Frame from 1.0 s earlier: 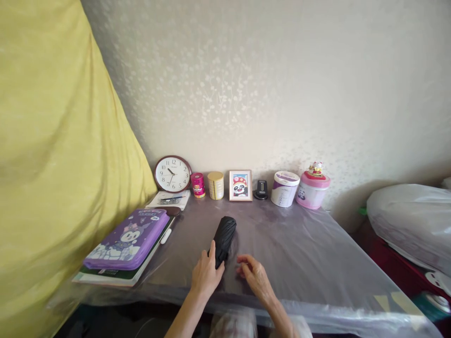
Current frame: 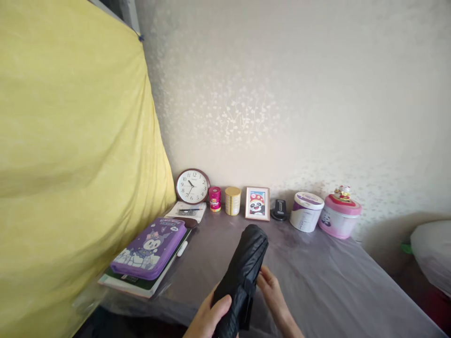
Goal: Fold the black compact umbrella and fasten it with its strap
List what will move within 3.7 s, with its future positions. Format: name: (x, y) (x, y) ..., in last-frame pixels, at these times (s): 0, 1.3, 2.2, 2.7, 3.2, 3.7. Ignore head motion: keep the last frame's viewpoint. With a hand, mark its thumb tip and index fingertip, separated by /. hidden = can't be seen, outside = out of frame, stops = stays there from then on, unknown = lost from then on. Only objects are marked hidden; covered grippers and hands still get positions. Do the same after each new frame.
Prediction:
black compact umbrella: (241, 280) (253, 288) (253, 284) (256, 297) (269, 305) (271, 304)
left hand: (227, 291)/(232, 291) (253, 291)/(245, 293) (240, 296)/(263, 310) (240, 335)/outside (236, 309)/(254, 319) outside/(240, 299)
right hand: (254, 271)/(251, 273) (302, 298)/(299, 297) (283, 316)/(264, 306) (293, 273)/(284, 264) (286, 285)/(273, 282) (285, 288)/(273, 284)

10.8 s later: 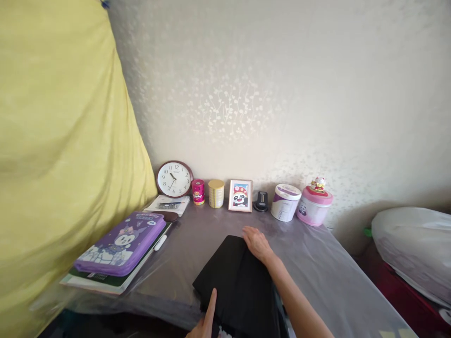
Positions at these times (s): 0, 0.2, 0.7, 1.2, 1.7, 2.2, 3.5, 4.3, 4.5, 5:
left hand: (211, 335)/(212, 290) (213, 337)/(212, 290) (216, 335)/(214, 291) (215, 337)/(212, 290) outside/(211, 298) (219, 332)/(219, 291) (218, 331)/(214, 290) (216, 329)/(212, 291) (217, 328)/(211, 291) (216, 331)/(211, 290)
right hand: (244, 235)/(242, 232) (268, 241)/(266, 240) (270, 291)/(274, 301) (249, 263)/(252, 272) (224, 261)/(226, 267) (221, 264)/(220, 270) (244, 236)/(241, 237) (277, 292)/(263, 287) (273, 288)/(262, 287) (239, 258)/(233, 257)

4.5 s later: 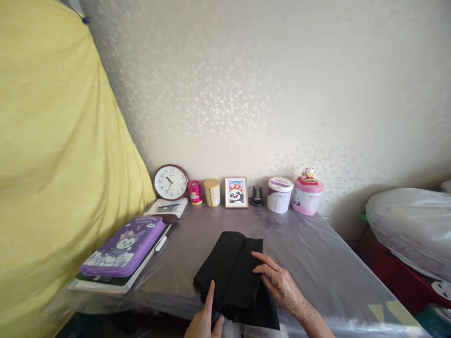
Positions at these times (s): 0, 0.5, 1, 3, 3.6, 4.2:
left hand: (216, 315)/(210, 283) (215, 318)/(210, 282) (216, 321)/(212, 287) (215, 315)/(214, 283) (215, 307)/(211, 282) (214, 302)/(210, 281)
right hand: (264, 274)/(255, 274) (232, 249)/(227, 249) (218, 250)/(213, 250) (241, 237)/(237, 234) (272, 284)/(261, 272) (255, 269)/(245, 265)

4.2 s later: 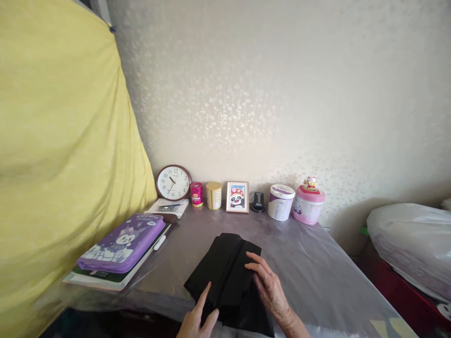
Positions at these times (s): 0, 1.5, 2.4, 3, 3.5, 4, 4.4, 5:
right hand: (256, 273)/(247, 267) (213, 253)/(209, 255) (228, 242)/(226, 236) (261, 256)/(254, 252) (261, 290)/(247, 282) (235, 255)/(227, 252) (218, 252)/(211, 251) (211, 254)/(208, 253)

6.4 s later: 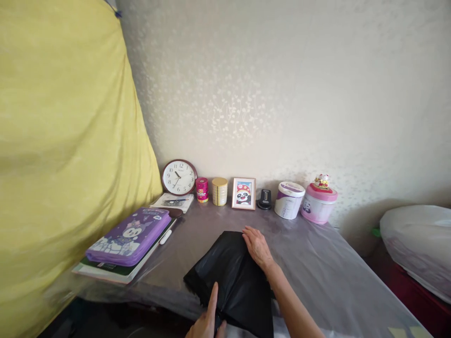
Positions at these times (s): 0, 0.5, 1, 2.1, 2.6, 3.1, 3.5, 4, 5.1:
left hand: (217, 323)/(214, 284) (217, 312)/(211, 280) (215, 309)/(210, 280) (222, 321)/(213, 281) (218, 323)/(220, 285) (218, 320)/(216, 284) (217, 321)/(213, 284) (217, 314)/(211, 282) (216, 310)/(210, 281)
right hand: (245, 236)/(241, 233) (275, 281)/(263, 269) (256, 264)/(248, 261) (219, 250)/(215, 250) (221, 255)/(216, 250) (237, 235)/(235, 230) (236, 239)/(232, 237) (276, 280)/(266, 271) (236, 257)/(226, 253)

